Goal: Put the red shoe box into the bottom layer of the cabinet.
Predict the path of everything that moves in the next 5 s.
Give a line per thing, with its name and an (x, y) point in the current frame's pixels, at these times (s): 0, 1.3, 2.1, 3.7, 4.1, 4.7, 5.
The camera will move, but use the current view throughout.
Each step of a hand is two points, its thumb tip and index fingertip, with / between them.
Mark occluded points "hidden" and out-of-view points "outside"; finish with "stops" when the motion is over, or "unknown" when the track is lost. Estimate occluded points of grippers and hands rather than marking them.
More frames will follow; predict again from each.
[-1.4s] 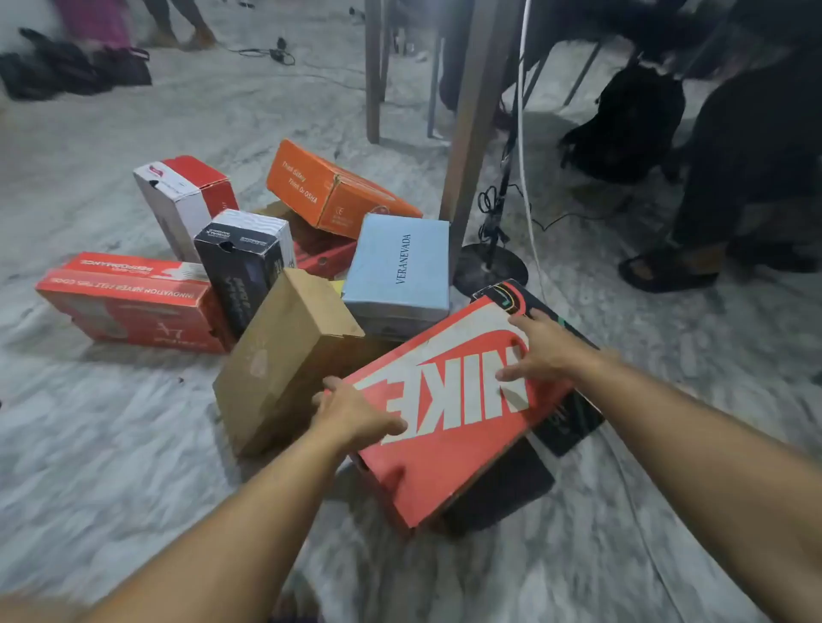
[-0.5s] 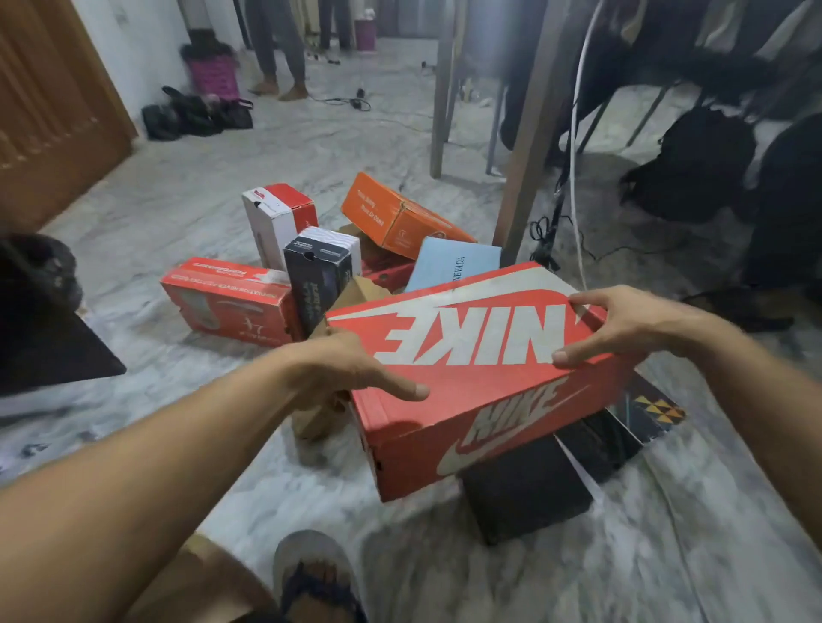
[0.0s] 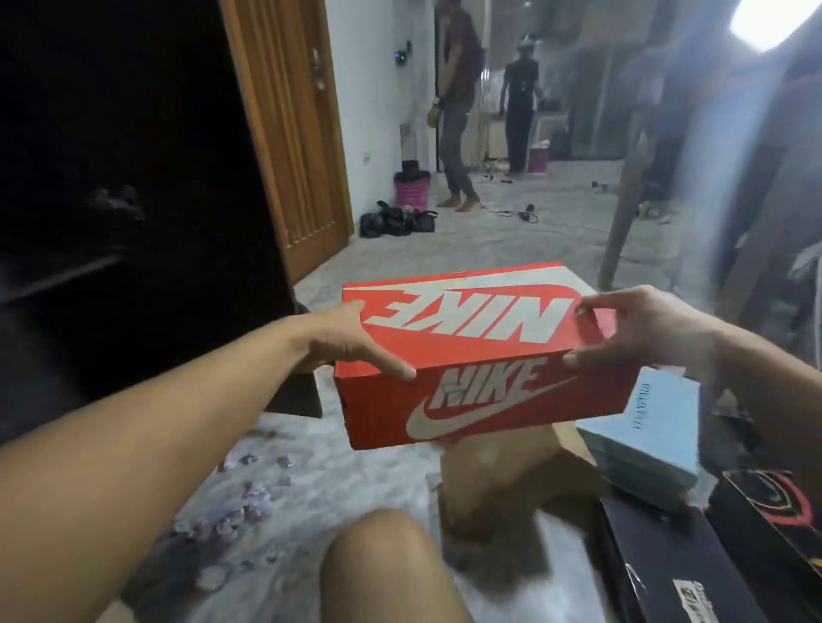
red Nike shoe box: (482, 353) (152, 352) (128, 359) (84, 452) (84, 440) (79, 434) (77, 437)
left hand: (421, 370)/(394, 323) outside outside (36, 467)/(8, 468) (17, 469)/(4, 452) (43, 466)/(15, 434) (124, 434)/(116, 417)
right hand: (559, 357)/(569, 306) (132, 316)/(190, 277) (97, 321)/(137, 287) (105, 409)/(109, 411) (117, 415)/(100, 389) (128, 412)/(113, 392) (143, 399)/(147, 398)

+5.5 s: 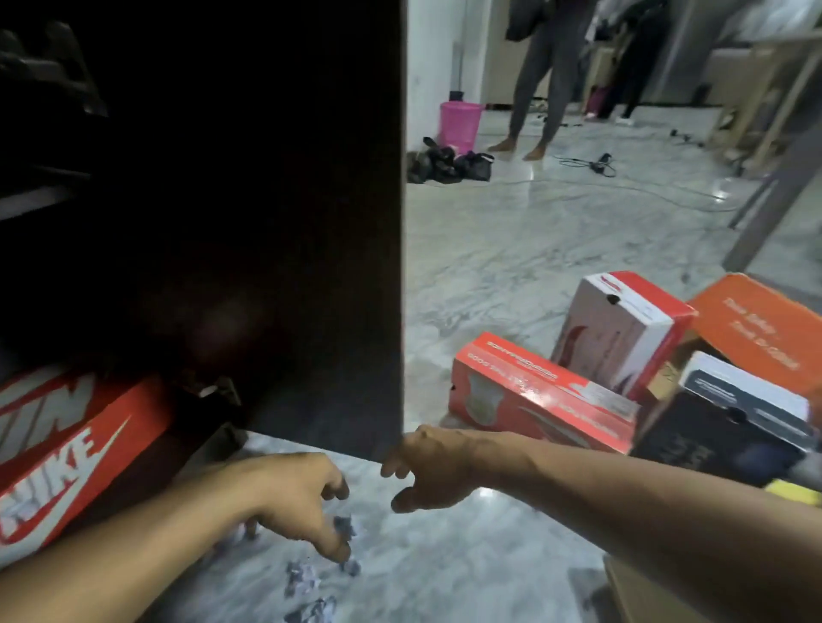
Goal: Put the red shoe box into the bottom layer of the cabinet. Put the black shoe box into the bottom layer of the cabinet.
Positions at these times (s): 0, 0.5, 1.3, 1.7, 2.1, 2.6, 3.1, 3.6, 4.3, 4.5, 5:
black Onitsuka Tiger shoe box: hidden outside outside outside outside hidden outside outside (593, 518) (438, 558) (15, 549)
left hand: (355, 561)/(350, 489) (665, 553)/(632, 520) outside outside outside outside outside (768, 473)/(597, 315) outside/(382, 427) outside/(223, 470) outside
right hand: (392, 499)/(381, 466) (723, 512)/(718, 503) outside outside unknown

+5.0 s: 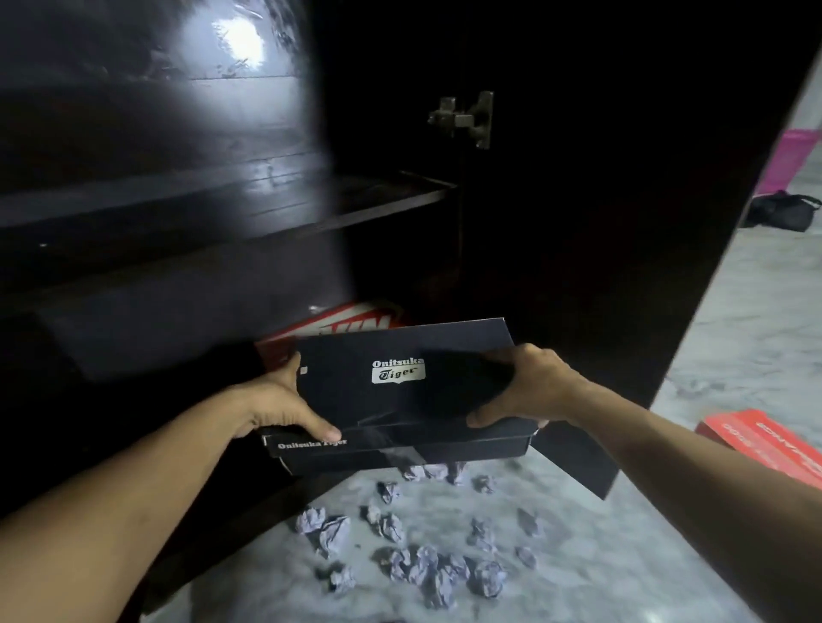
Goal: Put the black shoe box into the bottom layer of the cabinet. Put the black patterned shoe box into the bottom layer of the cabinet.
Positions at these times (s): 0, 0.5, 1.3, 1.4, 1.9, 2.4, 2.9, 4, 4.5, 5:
black Onitsuka Tiger shoe box: (398, 392) (334, 348) (320, 322) (322, 322) (326, 334) stops
left hand: (339, 453)/(302, 359) (302, 378)/(261, 341) (290, 341)/(261, 321) (294, 343)/(261, 323) (441, 406)/(428, 380) outside unknown
right hand: (468, 426)/(471, 358) (392, 348)/(400, 318) (388, 335)/(373, 292) (387, 337)/(377, 292) (484, 377)/(478, 369) outside unknown

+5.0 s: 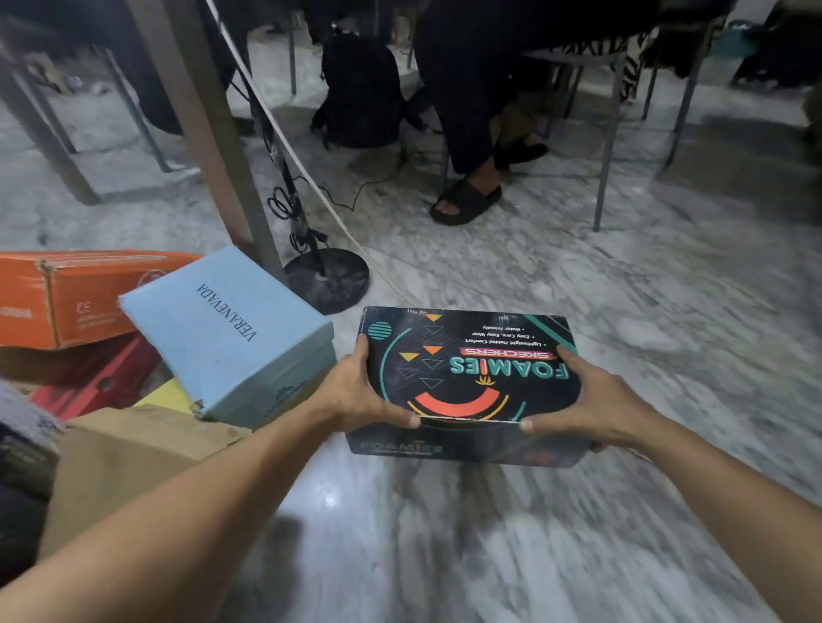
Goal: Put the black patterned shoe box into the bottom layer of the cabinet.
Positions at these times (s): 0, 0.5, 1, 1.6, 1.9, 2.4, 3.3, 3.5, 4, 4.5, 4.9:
black patterned Foamies shoe box: (465, 383) (261, 271) outside hidden hidden hidden hidden hidden hidden hidden hidden
left hand: (422, 427)/(392, 345) (195, 326)/(159, 223) unknown
right hand: (520, 425)/(554, 341) (382, 302)/(417, 175) unknown

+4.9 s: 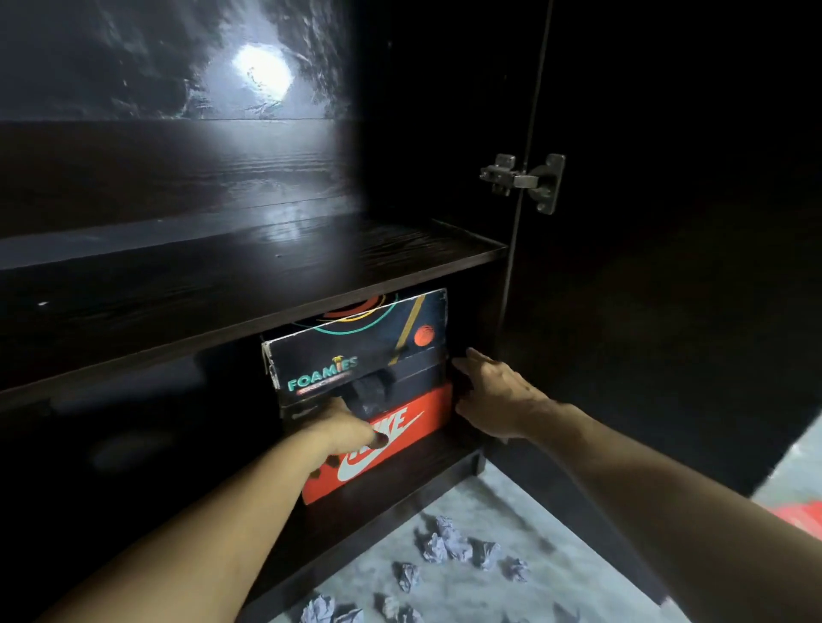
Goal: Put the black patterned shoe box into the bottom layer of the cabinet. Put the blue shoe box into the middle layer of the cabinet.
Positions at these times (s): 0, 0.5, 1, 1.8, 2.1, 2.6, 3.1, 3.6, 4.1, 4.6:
left hand: (386, 439)/(351, 425) (729, 613)/(674, 549) outside unknown
right hand: (459, 399)/(446, 360) outside/(819, 610) unknown

